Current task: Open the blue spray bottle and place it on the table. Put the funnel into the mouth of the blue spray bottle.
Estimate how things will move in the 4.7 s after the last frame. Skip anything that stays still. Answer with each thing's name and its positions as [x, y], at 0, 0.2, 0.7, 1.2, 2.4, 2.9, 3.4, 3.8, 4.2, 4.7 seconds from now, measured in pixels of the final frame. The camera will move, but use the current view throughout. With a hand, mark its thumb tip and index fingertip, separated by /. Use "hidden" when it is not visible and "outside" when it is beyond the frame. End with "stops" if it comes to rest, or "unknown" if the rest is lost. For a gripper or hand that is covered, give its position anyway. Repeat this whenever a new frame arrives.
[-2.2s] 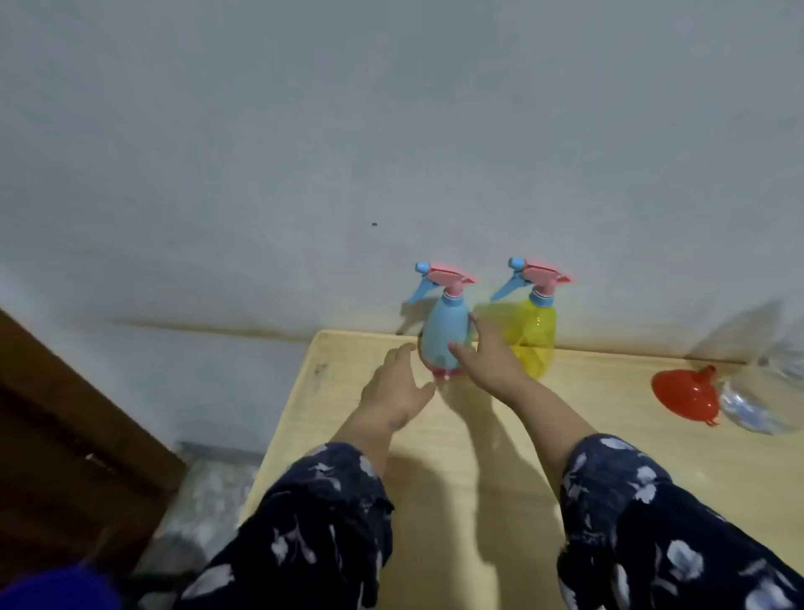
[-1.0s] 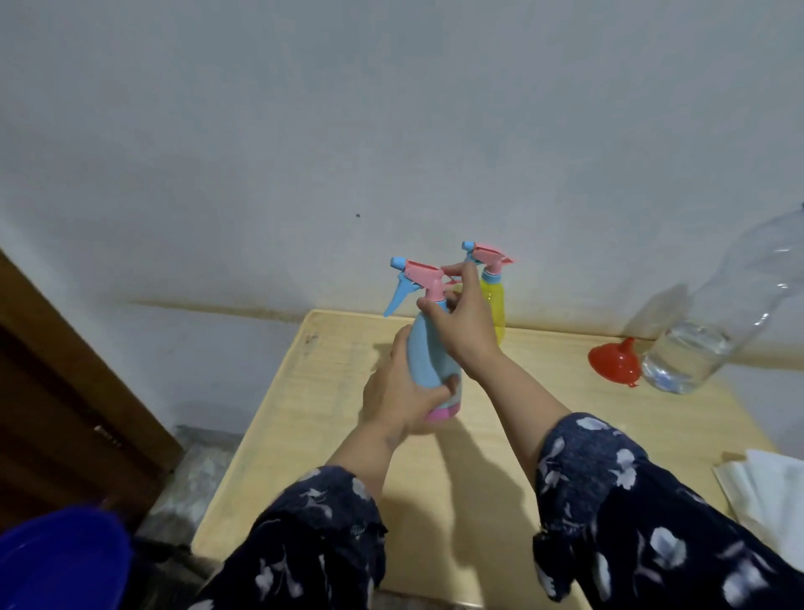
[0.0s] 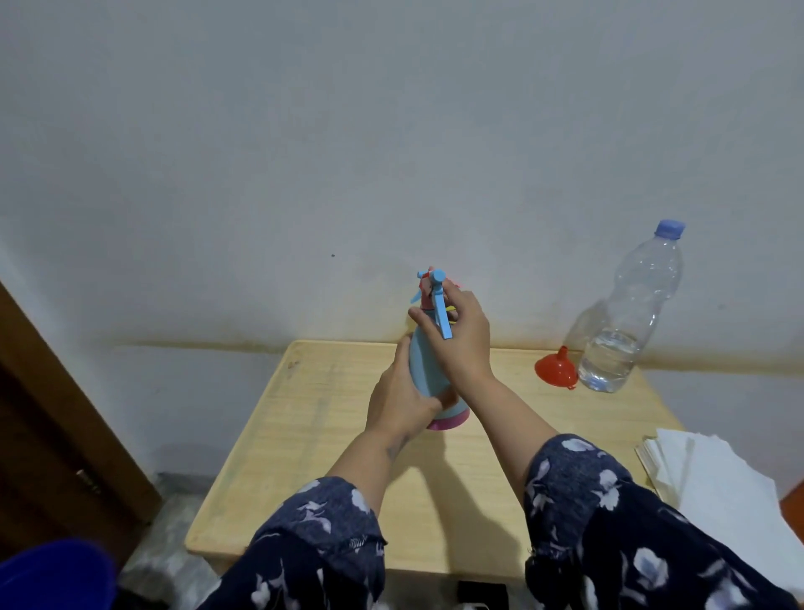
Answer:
blue spray bottle body: [435, 374] [440, 366] [451, 354] [447, 347] [401, 398] [430, 368] [445, 356] [454, 352] [449, 346] [447, 345]
pink and blue spray nozzle: [435, 296] [441, 285] [452, 272] [452, 264] [497, 407] [545, 462] [524, 464] stops
red funnel: [557, 369] [557, 369] [557, 369] [557, 369] [557, 369] [557, 369] [557, 369] [557, 369] [538, 361] [528, 362]
left hand: [461, 393]/[423, 335] [469, 383]/[429, 330] [478, 374]/[438, 323] [476, 367]/[430, 310] [421, 421]/[386, 374] [448, 395]/[418, 347] [463, 383]/[431, 336] [472, 377]/[437, 335] [466, 370]/[430, 329] [465, 370]/[431, 328]
right hand: [413, 306]/[427, 280] [422, 299]/[443, 270] [432, 291]/[455, 282] [435, 285]/[446, 277] [506, 420]/[510, 406] [551, 471]/[567, 453] [539, 429]/[549, 423] [541, 372]/[561, 342] [525, 373]/[542, 351] [522, 363]/[536, 348]

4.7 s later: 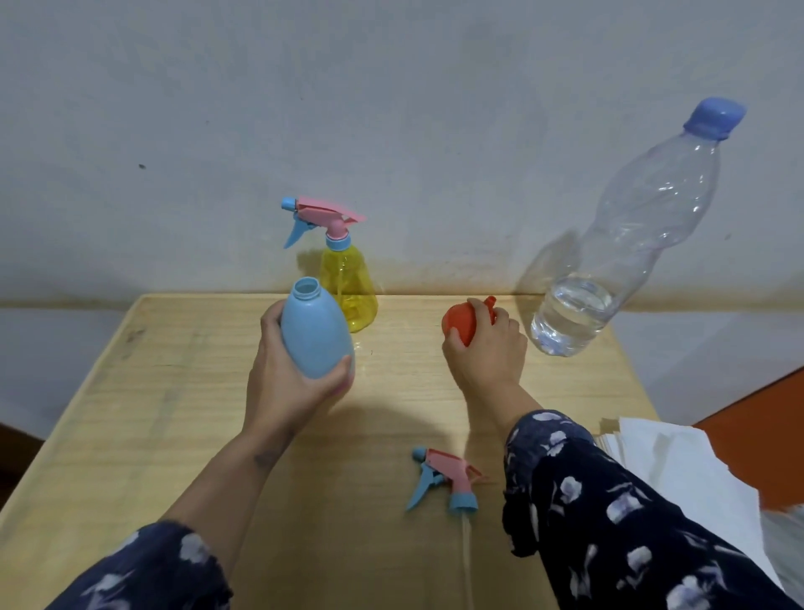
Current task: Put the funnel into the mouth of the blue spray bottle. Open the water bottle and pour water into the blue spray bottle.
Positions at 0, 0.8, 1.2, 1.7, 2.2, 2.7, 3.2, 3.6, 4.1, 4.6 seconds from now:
blue spray bottle body: [317, 337] [284, 356] [302, 346] [280, 365] [286, 393] [292, 447] [287, 456] stops
red funnel: [465, 321] [440, 343] [443, 311] [352, 309] [295, 328] [241, 393] [252, 404] stops
clear plastic water bottle: [633, 233] [633, 233] [633, 233] [633, 233] [633, 233] [633, 233] [633, 233] [633, 233] [609, 249] [601, 243]
blue bottle cap: [715, 117] [715, 117] [715, 117] [715, 117] [715, 117] [715, 117] [715, 117] [715, 117] [719, 114] [697, 115]
left hand: [357, 363]/[296, 302] [326, 381]/[261, 318] [336, 378]/[281, 311] [294, 403]/[271, 327] [300, 430]/[271, 347] [316, 482]/[269, 402] [190, 367]/[229, 336] [406, 260]/[432, 233] [625, 287]/[594, 219] [622, 306]/[569, 235]
right hand: [455, 326]/[476, 301] [423, 355]/[456, 325] [417, 327]/[456, 282] [332, 315]/[351, 247] [238, 355]/[281, 278] [171, 436]/[236, 344] [288, 347]/[315, 317] [506, 313]/[517, 282] [711, 188]/[741, 146] [614, 213]/[694, 152]

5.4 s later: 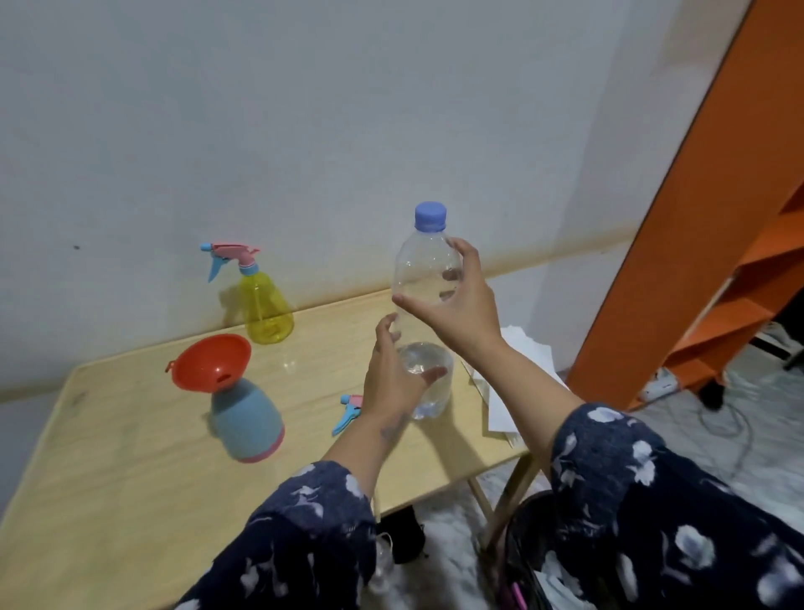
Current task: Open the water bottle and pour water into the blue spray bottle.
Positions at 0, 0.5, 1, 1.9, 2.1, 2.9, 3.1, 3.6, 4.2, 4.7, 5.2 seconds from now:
clear plastic water bottle: [426, 314] [428, 325] [425, 325] [424, 323] [427, 320] [430, 322] [431, 321] [390, 329] [367, 378] [360, 379] [354, 367]
blue bottle cap: [431, 215] [432, 224] [428, 217] [469, 389] [456, 421] [456, 431] stops
left hand: [447, 368]/[396, 315] [456, 316]/[382, 249] [454, 315]/[398, 244] [454, 319]/[395, 245] [454, 317]/[396, 246] [414, 307]/[381, 263] [349, 366]/[333, 330] [249, 422]/[207, 418] [257, 396]/[223, 382] [255, 397]/[226, 377] [255, 397]/[226, 374]
right hand: [394, 295]/[444, 238] [416, 200]/[437, 210] [419, 216]/[413, 221] [463, 400]/[472, 393] [452, 429]/[464, 430] [405, 354]/[451, 303] [394, 333]/[465, 274] [359, 329]/[373, 233] [329, 383]/[278, 291] [323, 391]/[263, 310] [326, 384]/[257, 310]

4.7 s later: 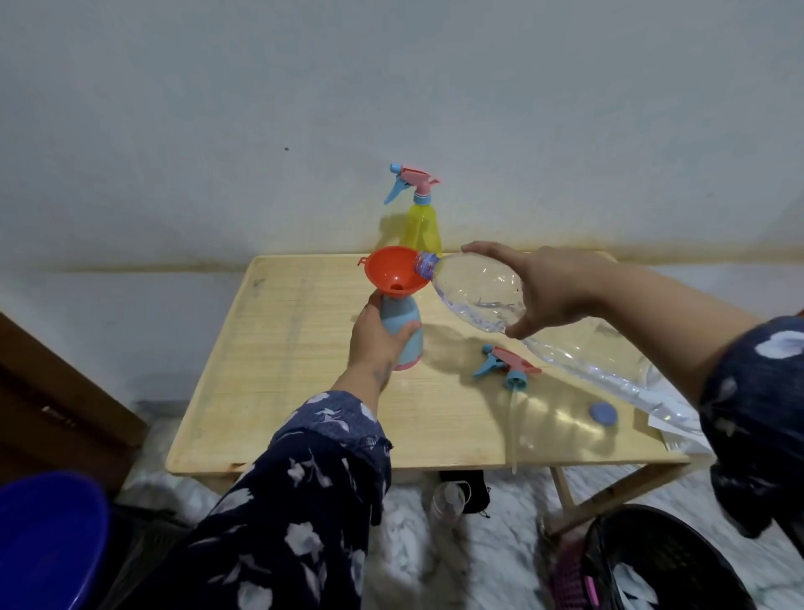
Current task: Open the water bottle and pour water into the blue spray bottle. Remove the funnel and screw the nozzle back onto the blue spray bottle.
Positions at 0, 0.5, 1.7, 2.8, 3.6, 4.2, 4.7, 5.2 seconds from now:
clear plastic water bottle: [559, 330] [561, 315] [568, 302] [565, 312] [615, 261] [622, 255] [631, 251] [631, 251]
right hand: [507, 331]/[468, 238] [517, 325]/[465, 236] [521, 311]/[469, 217] [517, 319]/[473, 224] [584, 251]/[691, 191] [578, 266]/[705, 211] [389, 309]/[443, 245] [368, 286]/[418, 235]

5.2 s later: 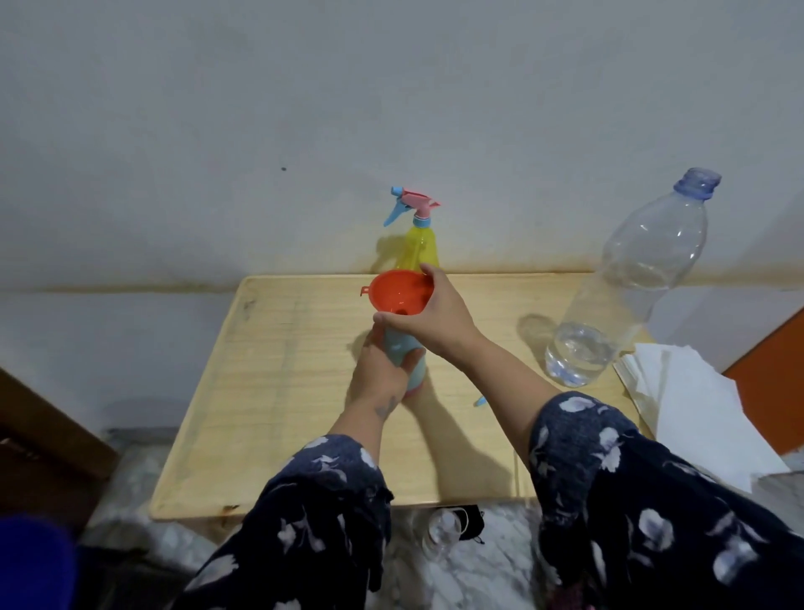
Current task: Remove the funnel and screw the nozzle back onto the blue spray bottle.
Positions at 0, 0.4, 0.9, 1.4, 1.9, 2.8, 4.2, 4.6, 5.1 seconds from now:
blue spray bottle body: [404, 352] [404, 354] [404, 353] [403, 352] [401, 353] [402, 351] [412, 359] [413, 355] [421, 357]
pink and blue spray nozzle: [480, 401] [480, 401] [480, 401] [480, 401] [480, 401] [497, 382] [444, 202] [417, 272] [424, 276]
red funnel: [401, 292] [401, 291] [402, 292] [466, 311] [498, 329] [514, 326] stops
left hand: [420, 344]/[389, 318] [421, 343]/[389, 318] [420, 343]/[386, 318] [422, 348]/[394, 317] [416, 349]/[385, 315] [423, 356]/[390, 317] [434, 352]/[409, 308] [438, 349]/[411, 304] [451, 379]/[413, 328]
right hand: [374, 313]/[423, 259] [375, 315]/[419, 262] [376, 316]/[418, 264] [443, 329]/[483, 281] [482, 329]/[521, 310] [500, 396]/[511, 392] [435, 224]/[457, 199] [409, 297]/[423, 264] [405, 310]/[425, 268]

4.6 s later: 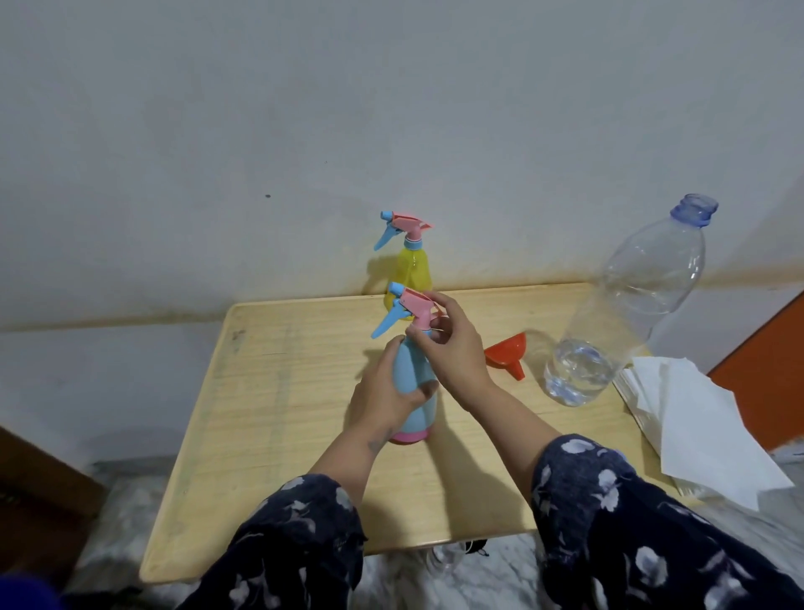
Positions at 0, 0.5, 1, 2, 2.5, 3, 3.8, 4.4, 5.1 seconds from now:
blue spray bottle body: [413, 387] [421, 388] [412, 361] [391, 359] [382, 367] [378, 376] [516, 508] outside outside
pink and blue spray nozzle: [415, 307] [424, 313] [429, 283] [402, 275] [401, 278] [399, 281] [505, 372] [556, 482] [430, 501]
left hand: [438, 380]/[408, 333] [453, 411]/[412, 357] [441, 382]/[400, 325] [420, 385]/[377, 325] [408, 390]/[370, 330] [408, 403]/[373, 343] [402, 471]/[397, 467] [403, 517]/[396, 499] [335, 521]/[332, 504]
right hand: [407, 330]/[419, 294] [403, 344]/[422, 298] [394, 310]/[405, 263] [389, 302]/[379, 250] [379, 310]/[379, 243] [369, 312]/[369, 263] [481, 367]/[479, 361] [540, 484]/[529, 486] [402, 520]/[393, 518]

